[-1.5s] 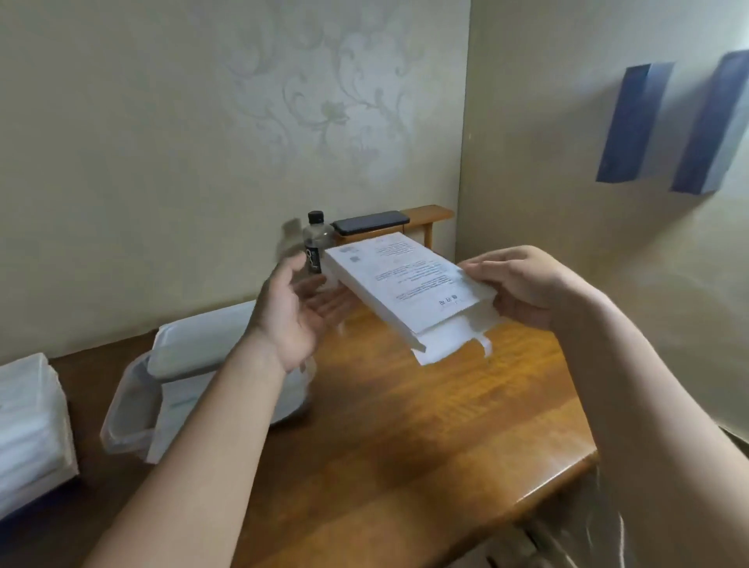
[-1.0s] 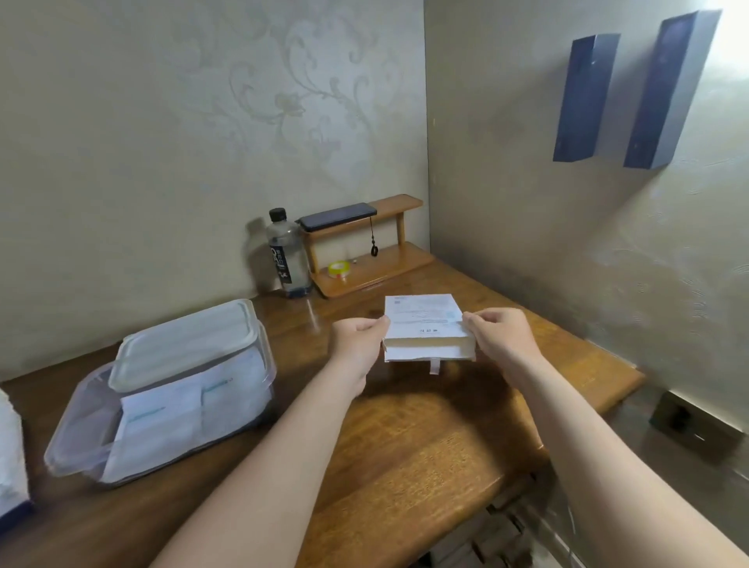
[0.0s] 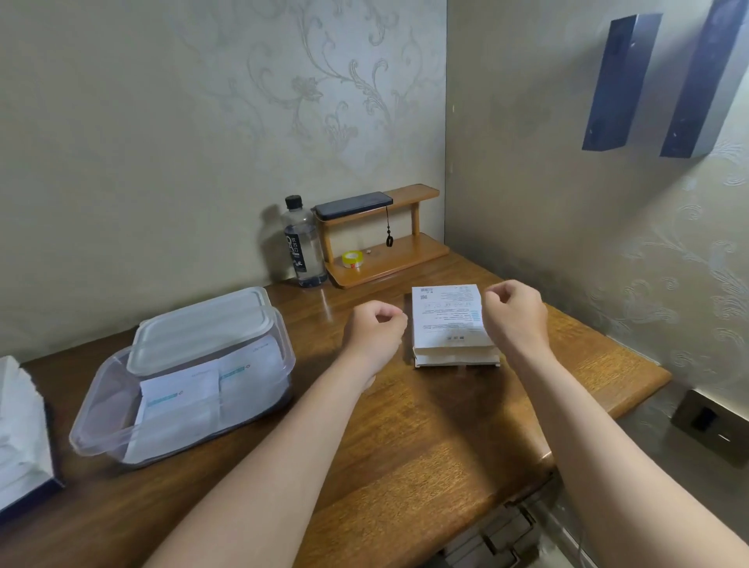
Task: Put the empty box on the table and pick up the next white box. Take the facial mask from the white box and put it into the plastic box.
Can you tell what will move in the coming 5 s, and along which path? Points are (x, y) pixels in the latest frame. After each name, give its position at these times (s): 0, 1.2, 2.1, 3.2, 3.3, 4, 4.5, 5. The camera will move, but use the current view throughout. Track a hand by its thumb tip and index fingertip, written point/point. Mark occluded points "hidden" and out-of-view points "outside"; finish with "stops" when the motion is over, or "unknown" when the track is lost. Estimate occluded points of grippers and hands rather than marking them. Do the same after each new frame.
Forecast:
white facial mask box: (8, 395) outside (2, 358) (116, 309) (114, 308) (90, 302) (62, 310) (35, 313)
left hand: (400, 313)/(404, 312) outside outside (135, 336)/(134, 299) (136, 337)/(128, 301) (131, 330)/(118, 303) (95, 319)/(84, 297) (74, 318)/(63, 296)
right hand: (493, 294)/(481, 295) outside (95, 336)/(78, 341) (148, 327)/(163, 293) (144, 327)/(170, 289) (146, 325)/(155, 338) (147, 307)/(141, 323) (135, 306)/(129, 314)

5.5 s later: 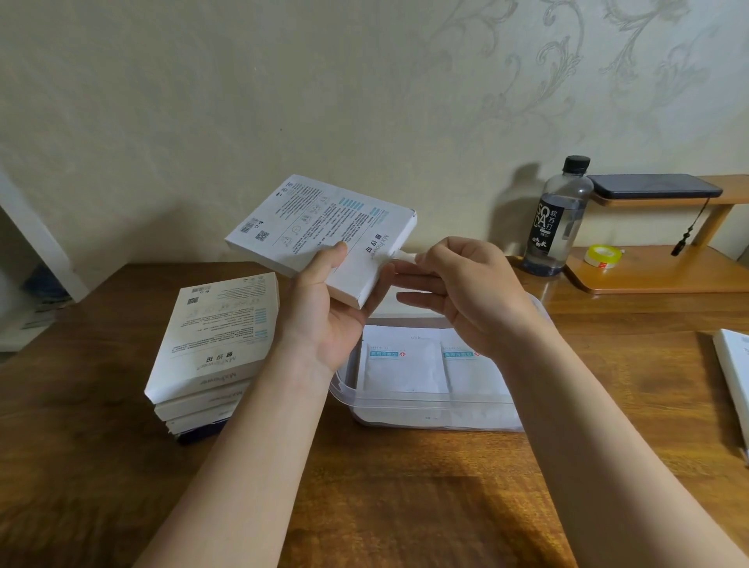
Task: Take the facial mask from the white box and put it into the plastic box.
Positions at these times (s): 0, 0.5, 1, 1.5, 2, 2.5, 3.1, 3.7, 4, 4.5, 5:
white facial mask box: (323, 235) (346, 233) (361, 240) (367, 249) (365, 258) (380, 256) (396, 266) (386, 260) (365, 246) (345, 236) (358, 234)
left hand: (351, 245)/(342, 222) (369, 247)/(363, 222) (385, 257)/(381, 230) (385, 261)/(383, 238) (375, 256)/(382, 246) (363, 243)/(396, 257) (382, 256)/(392, 261) (370, 247)/(388, 254) (365, 249)/(373, 244) (355, 244)/(363, 234) (383, 249)/(389, 229)
right hand: (418, 262)/(413, 265) (432, 254)/(440, 217) (443, 260)/(434, 238) (449, 273)/(438, 249) (419, 266)/(426, 242) (429, 280)/(434, 235) (470, 239)/(470, 230) (468, 240)/(465, 237) (429, 249)/(436, 248) (380, 285)/(392, 293) (421, 249)/(423, 271)

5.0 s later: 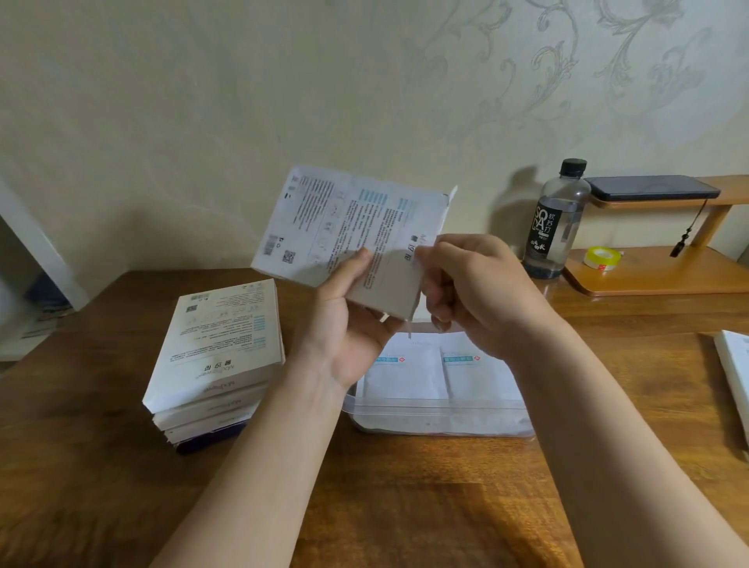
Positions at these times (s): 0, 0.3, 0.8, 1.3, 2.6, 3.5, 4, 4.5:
white facial mask box: (355, 240) (369, 244) (356, 247) (361, 257) (353, 248) (364, 266) stops
white facial mask sachet: hidden hidden (437, 241) (424, 266) (546, 171) (477, 363) (476, 382) (479, 382)
left hand: (380, 255)/(386, 235) (393, 259)/(403, 244) (390, 260)/(384, 237) (383, 253)/(380, 241) (348, 229)/(367, 239) (360, 249)/(376, 256) stops
right hand: (418, 255)/(420, 276) (421, 265)/(425, 276) (410, 243)/(444, 271) (419, 242)/(430, 265) (555, 85)/(532, 82) (493, 340)/(491, 332) (469, 424)/(449, 357) (484, 405)/(446, 350)

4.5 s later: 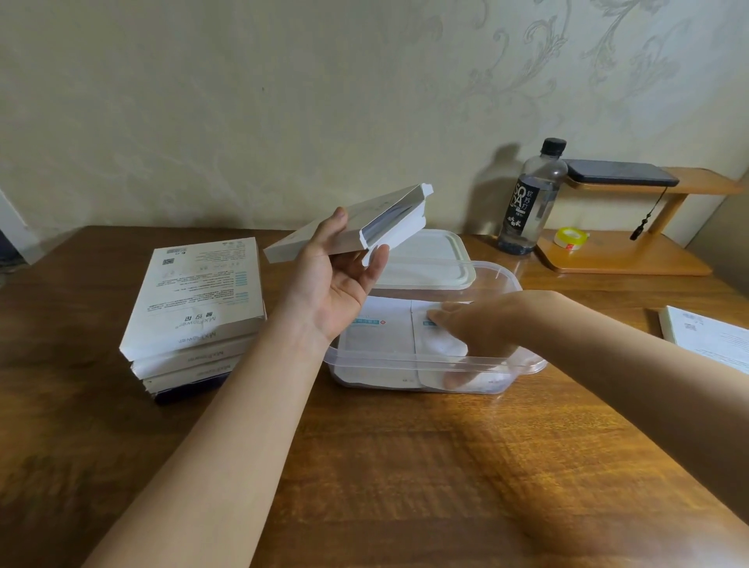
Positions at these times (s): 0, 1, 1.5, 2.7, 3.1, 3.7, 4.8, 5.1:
white facial mask box: (352, 227) (353, 226) (353, 227) (354, 226) (354, 226) (363, 225) (370, 229) (362, 230)
left hand: (353, 211)/(364, 220) (356, 211)/(366, 225) (356, 212)/(366, 222) (357, 213)/(366, 223) (359, 212)/(372, 225) (362, 211)/(379, 219) (372, 212)/(386, 221) (366, 212)/(375, 224)
right hand: (457, 364)/(424, 314) (415, 376)/(411, 317) (419, 380)/(416, 328) (410, 383)/(408, 320) (401, 337)/(405, 294) (409, 222)/(395, 220) (413, 244)/(398, 242) (405, 244)/(384, 236)

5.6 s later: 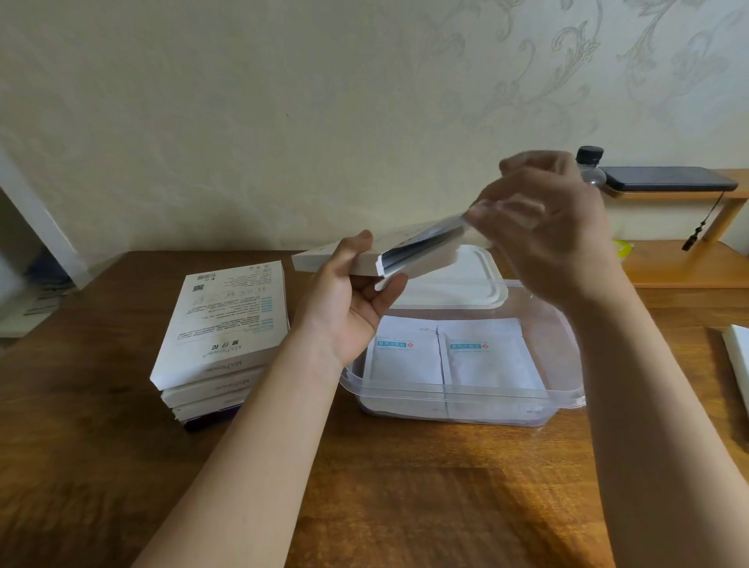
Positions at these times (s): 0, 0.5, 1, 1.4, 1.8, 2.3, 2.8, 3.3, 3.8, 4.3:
white facial mask box: (378, 252) (364, 254) (362, 247) (365, 246) (368, 247) stops
white facial mask sachet: (459, 225) (498, 193) (475, 297) (419, 340) (409, 352) (405, 361) stops
right hand: (465, 213)/(473, 203) (540, 173)/(543, 181) (494, 240)/(498, 247) (425, 282)/(426, 289) (447, 350)/(411, 285) (403, 396)/(388, 324) (402, 395)/(384, 327) (394, 398)/(380, 327) (436, 396)/(411, 319) (434, 408)/(408, 328)

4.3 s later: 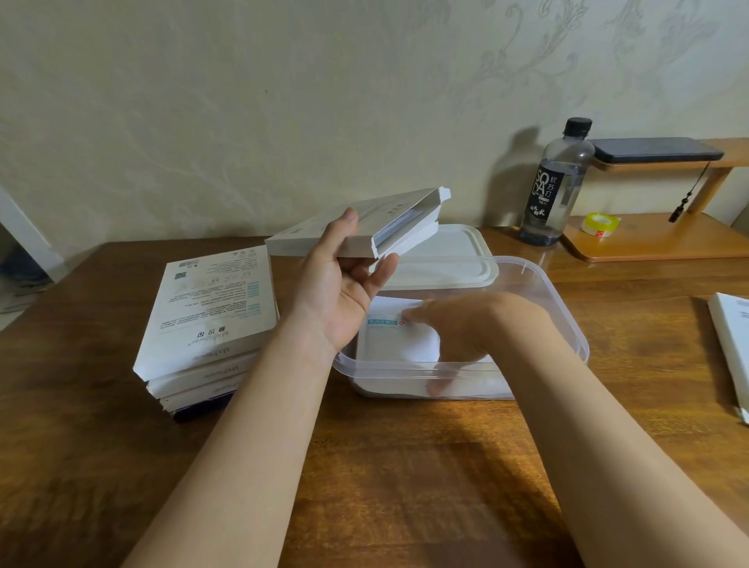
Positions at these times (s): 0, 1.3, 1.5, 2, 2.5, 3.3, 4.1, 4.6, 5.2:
white facial mask sachet: hidden hidden hidden hidden (393, 234) (494, 169) (475, 323) (474, 340) (483, 341)
right hand: (428, 386)/(400, 309) (458, 373)/(442, 322) (449, 324)/(445, 265) (417, 246)/(395, 208) (414, 233)/(408, 231) (565, 118)/(583, 122) (514, 274)/(501, 274) (454, 368)/(428, 310) (466, 359)/(484, 338)

